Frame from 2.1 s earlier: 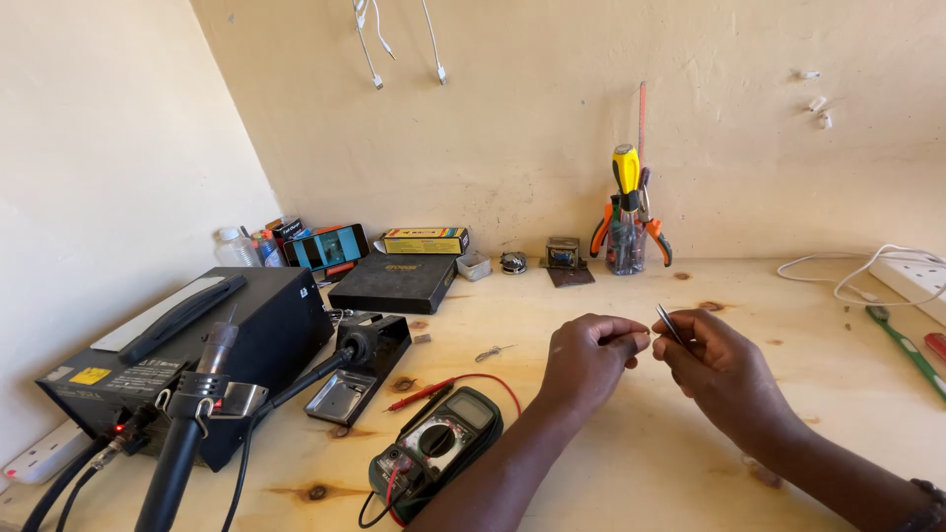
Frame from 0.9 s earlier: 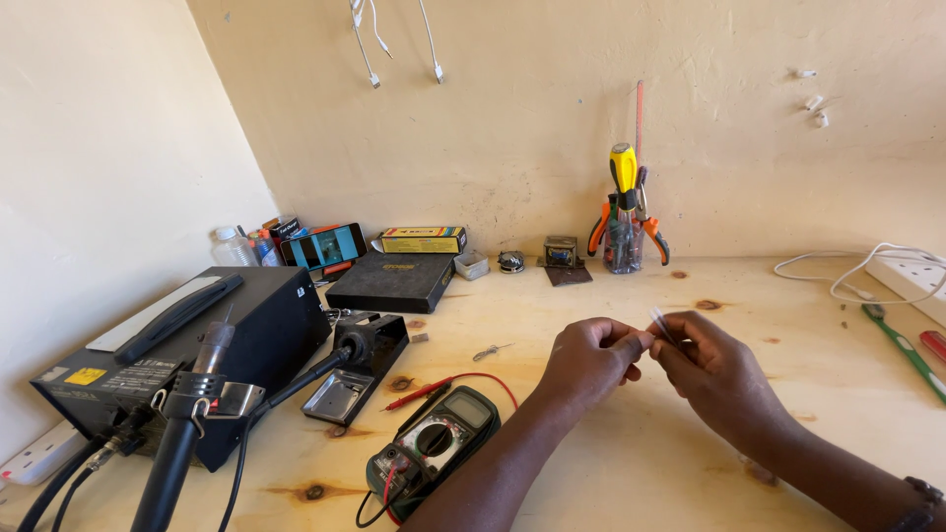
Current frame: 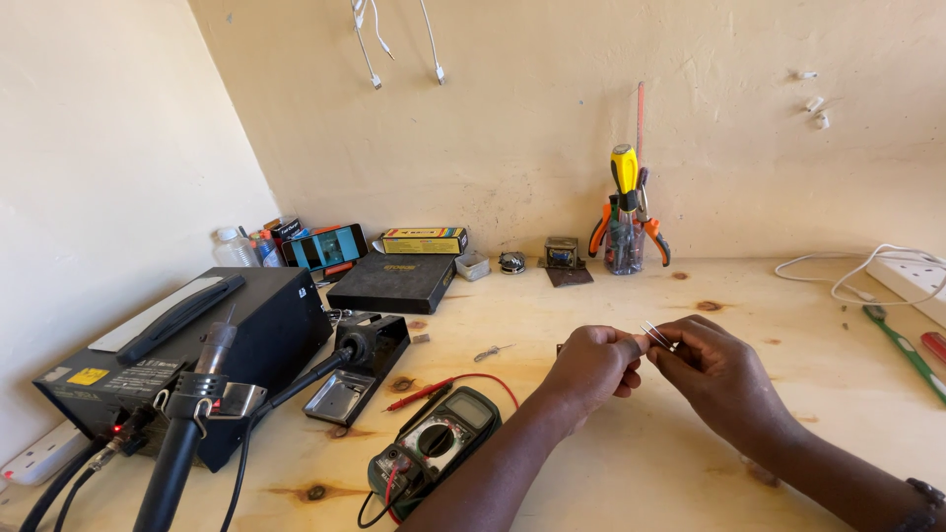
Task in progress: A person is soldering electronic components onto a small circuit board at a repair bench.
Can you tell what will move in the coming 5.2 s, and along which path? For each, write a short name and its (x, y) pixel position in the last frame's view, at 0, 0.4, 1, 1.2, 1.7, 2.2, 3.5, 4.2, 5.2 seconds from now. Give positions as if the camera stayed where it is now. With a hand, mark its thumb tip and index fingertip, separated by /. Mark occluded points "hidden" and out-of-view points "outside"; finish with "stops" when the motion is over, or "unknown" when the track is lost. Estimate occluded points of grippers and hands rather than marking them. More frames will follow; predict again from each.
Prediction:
metal tweezers: (661, 338) (662, 334) (671, 319) (669, 311) (660, 284) (642, 290) (634, 293) (626, 304) (620, 308)
small dark circuit board: (560, 350) (560, 350) (627, 331) (634, 322) (619, 313) (622, 321) (651, 343) (647, 346) (644, 348)
left hand: (645, 337)/(645, 359) (586, 306)/(581, 310) (629, 331)/(611, 325) (615, 323)/(609, 310) (601, 314)/(596, 296) (611, 318)/(600, 300) (637, 343)/(621, 328) stops
right hand: (656, 351)/(642, 347) (654, 348)/(649, 348) (666, 343)/(666, 324) (657, 335)/(658, 322) (653, 304)/(640, 300) (637, 312)/(628, 303) (639, 309)/(634, 304) (633, 318)/(629, 310) (629, 321)/(629, 314)

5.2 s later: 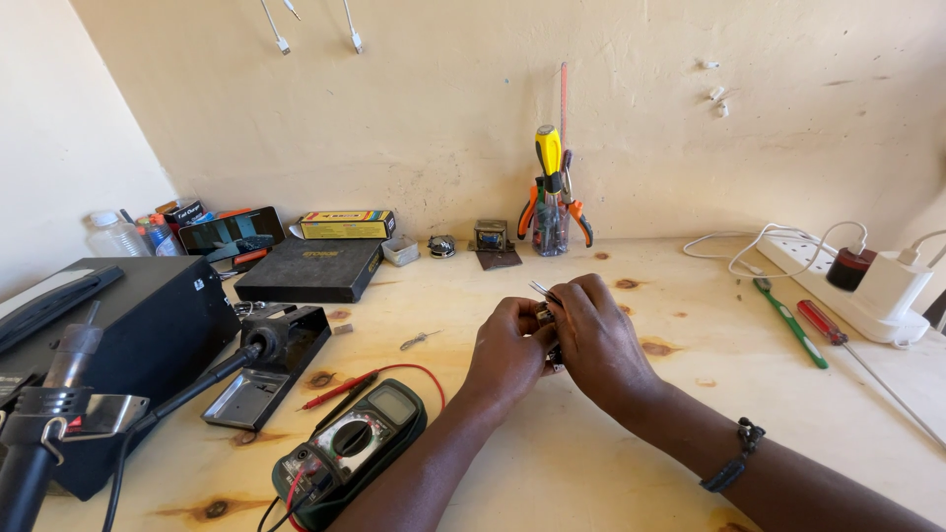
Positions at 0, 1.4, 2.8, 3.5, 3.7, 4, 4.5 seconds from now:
left hand: (558, 325)/(546, 311) (559, 327)/(548, 315) (533, 314)/(545, 310) stops
right hand: (553, 305)/(552, 298) (553, 307)/(551, 302) (551, 313)/(548, 308) (552, 318)/(547, 308) (551, 319)/(546, 311) (548, 324)/(543, 320) (550, 322)/(544, 319)

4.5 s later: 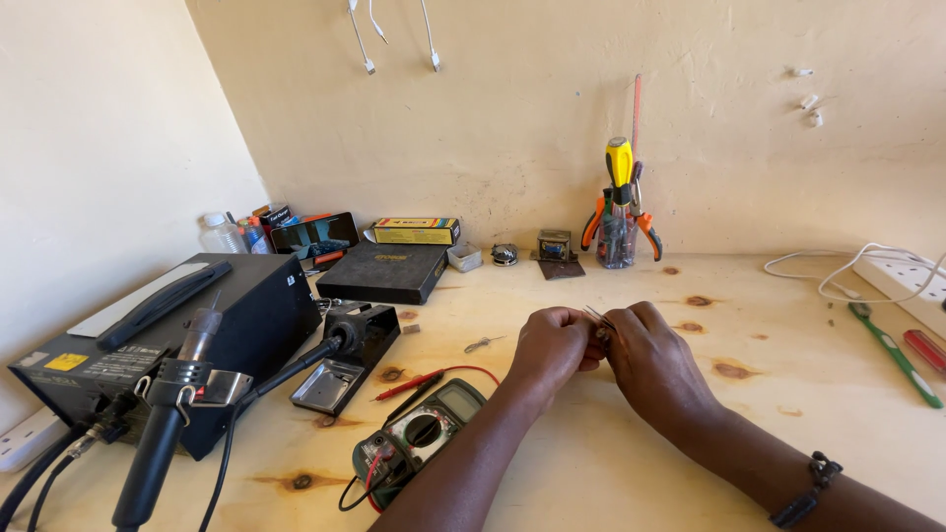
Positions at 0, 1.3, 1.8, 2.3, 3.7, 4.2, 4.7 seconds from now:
metal tweezers: (599, 318) (672, 289) (674, 321) (675, 323) (667, 326) stops
small dark circuit board: (603, 340) (624, 351) stops
right hand: (615, 334)/(609, 331) (659, 290)/(642, 302) (638, 323)/(647, 324) (635, 325)/(641, 330) (631, 330)/(635, 334) stops

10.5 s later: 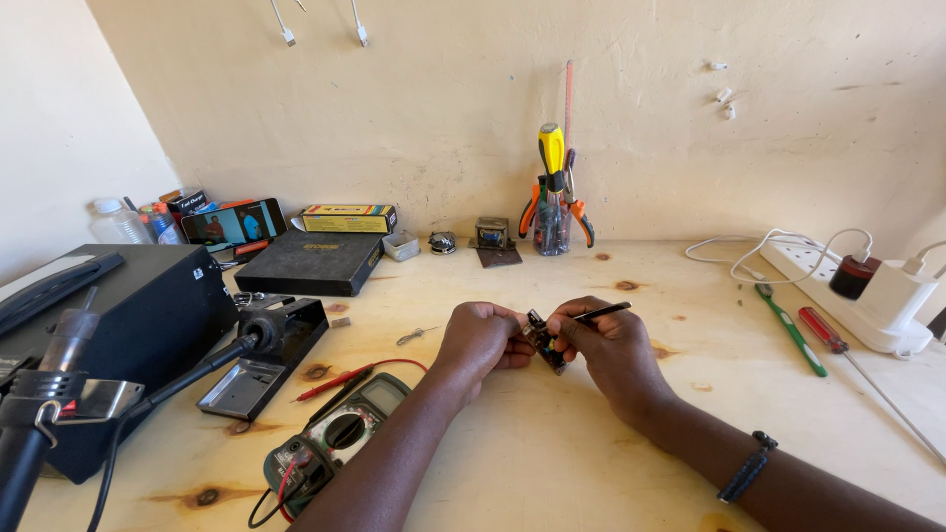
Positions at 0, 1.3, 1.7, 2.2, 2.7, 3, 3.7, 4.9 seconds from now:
metal tweezers: (587, 315) (588, 315) (589, 315) (589, 313) (592, 309) (600, 316) (605, 323) (613, 315)
left hand: (524, 319)/(528, 325) (524, 319)/(528, 325) (525, 319)/(527, 324) (525, 318)/(528, 323) (523, 313)/(526, 321) (530, 312)/(533, 316) (551, 314)/(547, 301) (540, 319)/(552, 300)
right hand: (551, 319)/(550, 321) (553, 319)/(552, 318) (556, 317)/(554, 318) (555, 313)/(552, 315) (560, 308)/(556, 309) (560, 300)/(556, 285) (558, 307)/(557, 301) (571, 305)/(565, 297)

